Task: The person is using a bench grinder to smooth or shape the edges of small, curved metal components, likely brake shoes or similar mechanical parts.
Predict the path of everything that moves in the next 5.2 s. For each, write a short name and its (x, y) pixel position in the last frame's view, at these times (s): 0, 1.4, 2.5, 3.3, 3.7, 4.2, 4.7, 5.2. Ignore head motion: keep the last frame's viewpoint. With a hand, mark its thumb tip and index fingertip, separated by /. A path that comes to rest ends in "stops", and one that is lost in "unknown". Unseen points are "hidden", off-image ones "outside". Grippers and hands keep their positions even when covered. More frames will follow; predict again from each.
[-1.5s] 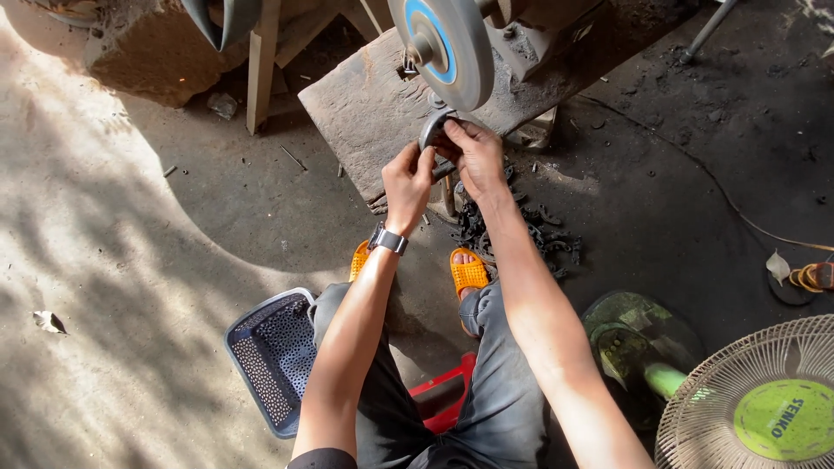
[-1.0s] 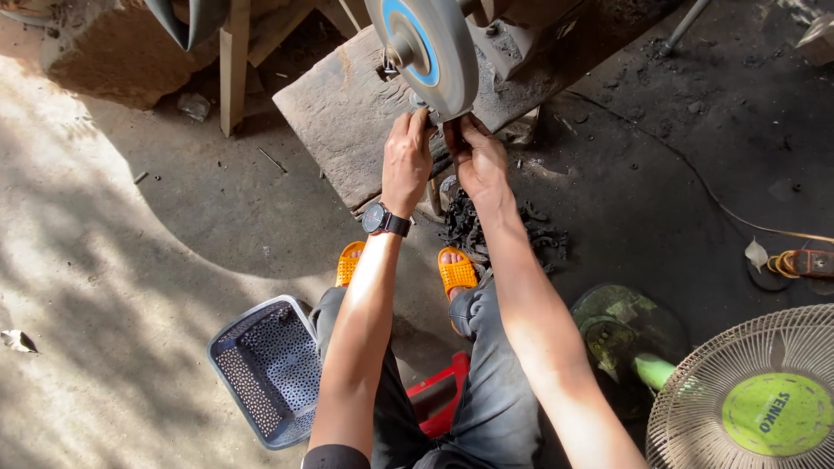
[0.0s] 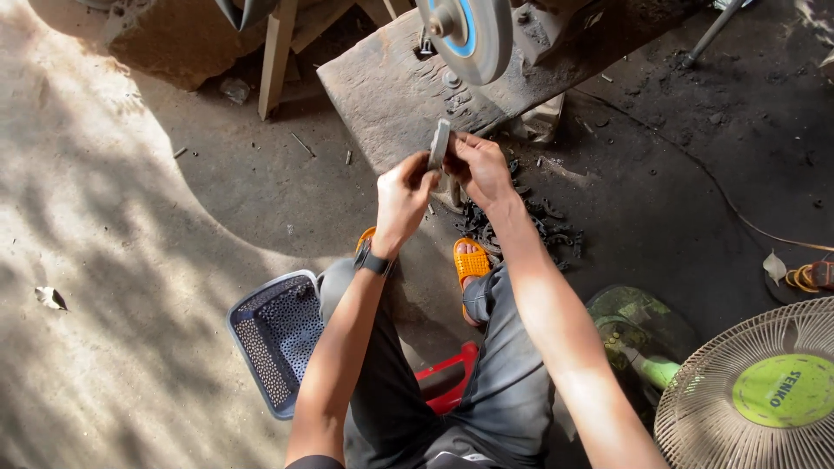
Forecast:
curved metal brake shoe with grey rim: (439, 143) (302, 298) hidden hidden (306, 288) stops
curved metal brake shoe with tan rim: hidden hidden hidden (546, 156) (489, 108) (463, 96) (468, 93) (452, 88)
left hand: (438, 174)/(433, 158) (319, 297)/(317, 299) (323, 288)/(317, 278) (474, 197)/(472, 182) (478, 128)/(474, 131) (449, 96)/(449, 93) (459, 90)/(460, 87) (444, 99)/(447, 98)
right hand: (451, 140)/(446, 137) (477, 209)/(479, 211) (516, 240)/(518, 232) (532, 155)/(538, 146) (498, 106)/(496, 108) (483, 88)/(477, 92) (491, 84)/(482, 89) (474, 84)/(467, 88)

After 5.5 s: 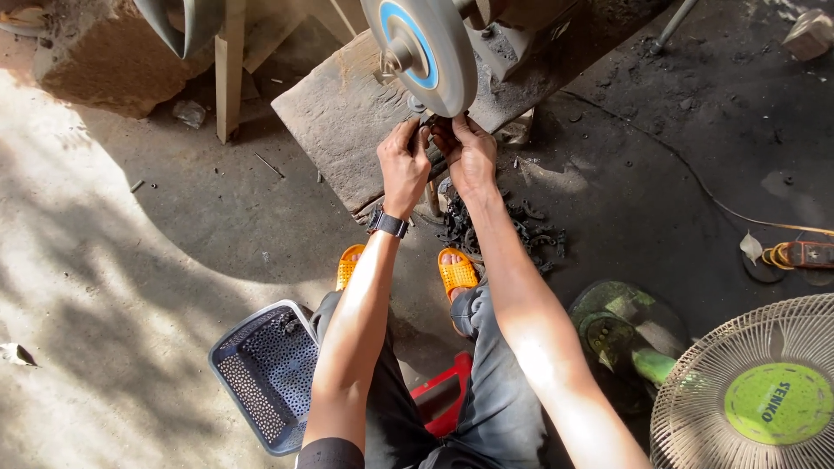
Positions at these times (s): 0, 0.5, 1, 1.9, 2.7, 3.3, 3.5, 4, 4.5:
curved metal brake shoe with tan rim: (434, 121) (421, 125) (416, 128) (420, 127) (428, 126) (438, 123) (436, 121) (435, 124) (429, 120)
left hand: (424, 125)/(426, 121) (415, 141)/(422, 143) (408, 151)/(409, 145) (415, 147)/(417, 145) (414, 143)/(414, 138) (428, 118)/(431, 118) (427, 120)/(431, 120) (420, 130)/(422, 126) (415, 128)/(416, 122)
right hand: (457, 111)/(449, 113) (437, 112)/(433, 113) (430, 123)/(424, 124) (439, 116)/(433, 117) (448, 124)/(442, 120) (465, 119)/(458, 118) (464, 119)/(456, 118) (455, 126)/(446, 125) (450, 121)/(439, 121)

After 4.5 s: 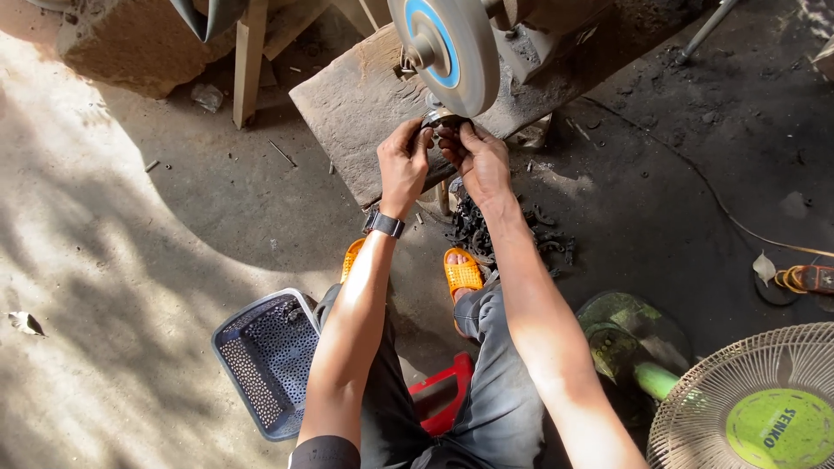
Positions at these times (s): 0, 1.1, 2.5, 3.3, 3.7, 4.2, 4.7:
curved metal brake shoe with tan rim: (444, 120) (442, 121) (479, 126) (437, 132) (455, 130) (448, 127) (430, 163)
left hand: (430, 127)/(431, 121) (429, 133)/(431, 129) (450, 129)/(455, 134) (429, 154)/(436, 157) (427, 139)/(434, 131) (425, 138)/(430, 132) (425, 180)/(421, 171)
right hand: (465, 122)/(454, 121) (464, 119)/(456, 116) (490, 127)/(479, 131) (454, 120)/(448, 122) (467, 127)/(459, 129) (465, 123)/(458, 124) (443, 141)/(439, 145)

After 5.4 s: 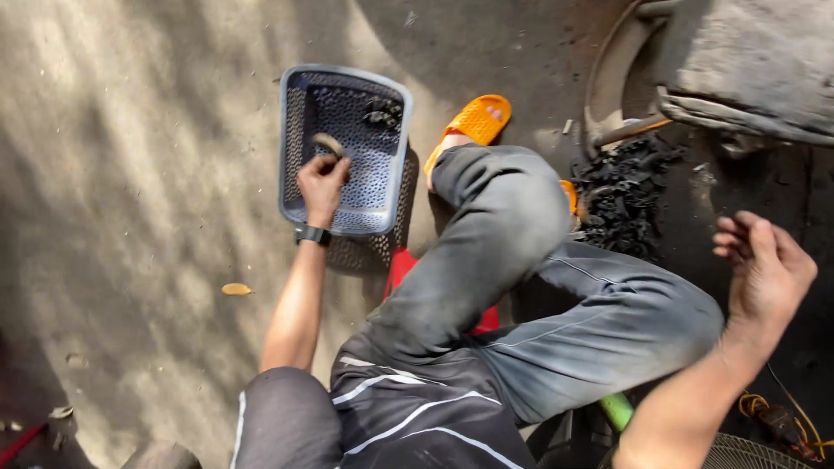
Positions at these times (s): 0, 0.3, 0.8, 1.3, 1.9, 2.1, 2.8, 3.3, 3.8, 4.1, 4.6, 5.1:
curved metal brake shoe with tan rim: (328, 145) (327, 180) (325, 170) (351, 176) hidden hidden hidden (389, 183) stops
left hand: (351, 160)/(345, 162) (346, 185)/(344, 191) (343, 177)/(337, 182) (344, 178)/(343, 177) (471, 122)/(470, 117) (483, 110)/(483, 101) outside outside outside outside outside outside
right hand: (755, 218)/(740, 217) (742, 225)/(727, 226) (736, 228)/(724, 229) (749, 243)/(738, 238) (610, 222)/(612, 216) (612, 221)/(614, 218) outside outside outside outside outside outside

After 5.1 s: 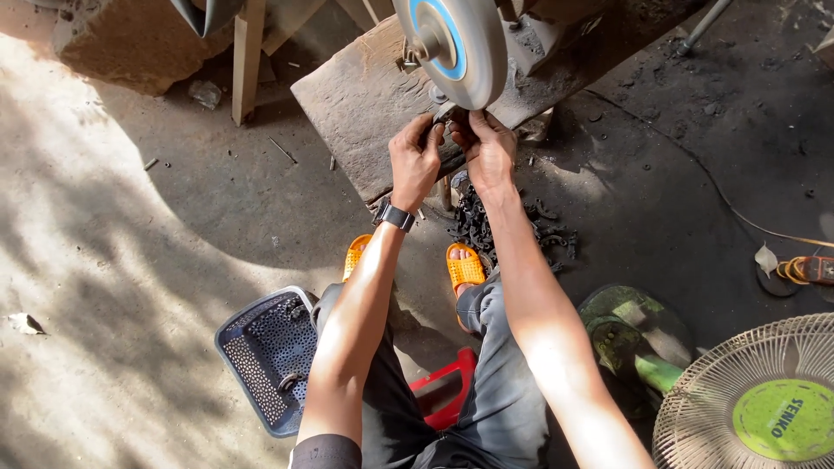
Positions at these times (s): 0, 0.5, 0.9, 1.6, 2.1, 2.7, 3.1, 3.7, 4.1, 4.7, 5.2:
curved metal brake shoe with silver rim: (448, 112) (447, 112) (447, 109) (452, 109) (455, 111) (455, 115) (443, 112) (428, 118) (440, 114) (435, 114) (444, 114)
left hand: (441, 121)/(445, 118) (438, 121)/(441, 119) (437, 117)/(440, 112) (442, 114)/(445, 112) (446, 115)/(449, 110) (444, 121)/(447, 119) (437, 130)/(441, 132) (415, 138)/(415, 134) (432, 136)/(435, 138) (427, 135)/(428, 139) (435, 129)/(440, 130)
right hand: (476, 107)/(468, 109) (473, 108)/(465, 109) (473, 108)/(464, 108) (480, 108)/(469, 112) (483, 109)/(470, 112) (479, 106)/(471, 107) (466, 105)/(462, 105) (445, 117)/(440, 116) (459, 107)/(454, 107) (455, 109)/(449, 109) (467, 108)/(460, 107)

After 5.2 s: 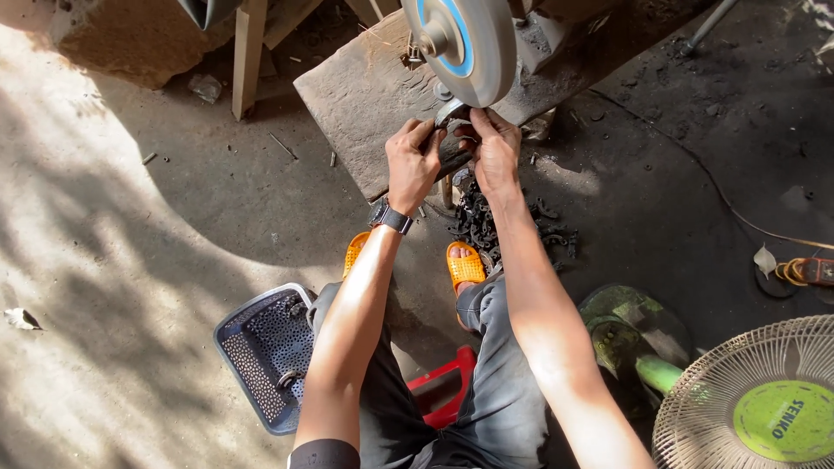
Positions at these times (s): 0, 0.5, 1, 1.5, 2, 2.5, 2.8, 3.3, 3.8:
curved metal brake shoe with silver rim: (450, 112) (454, 109) (447, 114) (453, 107) (438, 112) (476, 112) (468, 113) (451, 113) (461, 109)
left hand: (440, 127)/(445, 128) (444, 124)/(446, 123) (432, 130)/(433, 125) (440, 120)/(445, 117) (417, 127)/(420, 122) (461, 118)/(466, 118) (455, 120)/(462, 120) (441, 129)/(447, 128) (447, 117)/(450, 112)
right hand: (473, 106)/(466, 105) (479, 107)/(471, 106) (467, 115)/(457, 114) (478, 109)/(467, 109) (457, 116)/(445, 115) (499, 106)/(491, 104) (493, 105)/(485, 105) (475, 106)/(467, 106) (486, 112)/(471, 117)

